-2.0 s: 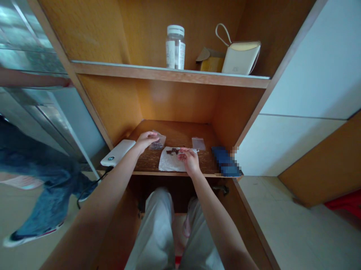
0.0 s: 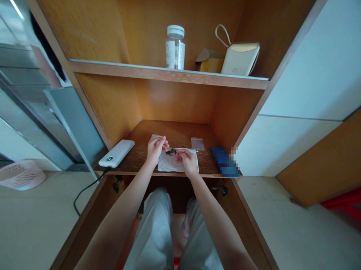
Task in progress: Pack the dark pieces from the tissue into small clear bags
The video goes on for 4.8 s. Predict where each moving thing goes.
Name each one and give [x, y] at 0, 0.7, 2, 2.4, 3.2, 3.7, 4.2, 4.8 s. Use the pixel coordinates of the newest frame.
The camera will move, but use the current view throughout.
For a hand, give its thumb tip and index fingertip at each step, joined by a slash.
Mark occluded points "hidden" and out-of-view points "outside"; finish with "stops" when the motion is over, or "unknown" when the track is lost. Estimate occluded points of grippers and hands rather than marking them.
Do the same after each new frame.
small clear zip bag: [197, 143] [197, 143] hidden [200, 135] [179, 142] [178, 144] [173, 145] [172, 144]
left hand: [166, 137]/[167, 144] [170, 150]/[169, 154] [167, 148]/[166, 153] [167, 148]/[166, 153] [165, 143]/[165, 147] [171, 140]/[172, 146] [178, 148]/[179, 150] [177, 150]/[179, 151]

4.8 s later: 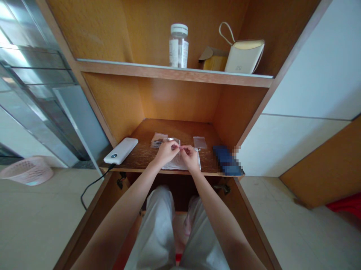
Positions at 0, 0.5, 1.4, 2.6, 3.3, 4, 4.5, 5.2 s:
small clear zip bag: [174, 142] [174, 143] [176, 142] [173, 152] [173, 153] [168, 148] [163, 149] [163, 150]
left hand: [179, 148]/[181, 149] [180, 149]/[180, 152] [178, 147]/[178, 149] [176, 157]/[183, 145] [177, 162]/[184, 149] [173, 155]/[174, 145] [168, 153]/[169, 145] [169, 155]/[170, 147]
right hand: [181, 149]/[180, 149] [182, 150]/[180, 149] [186, 148]/[186, 148] [173, 153]/[173, 149] [171, 156]/[172, 152] [184, 147]/[182, 149] [184, 147]/[182, 149] [190, 142]/[188, 144]

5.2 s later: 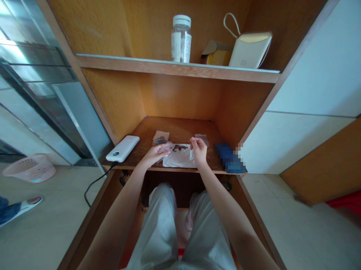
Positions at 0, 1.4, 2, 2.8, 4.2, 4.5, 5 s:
right hand: [192, 139]/[190, 141] [170, 146]/[169, 148] [185, 148]/[184, 149] [183, 144]/[179, 143] [170, 149]/[169, 150] [174, 145]/[172, 147] [182, 144]/[180, 145]

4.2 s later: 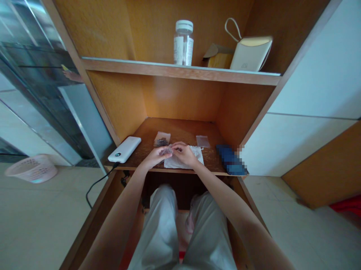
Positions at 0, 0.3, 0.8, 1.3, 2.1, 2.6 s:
right hand: [172, 150]/[171, 151] [175, 147]/[173, 148] [184, 145]/[181, 146] [183, 148]/[182, 149] [175, 146]/[174, 146] [178, 148]/[176, 149]

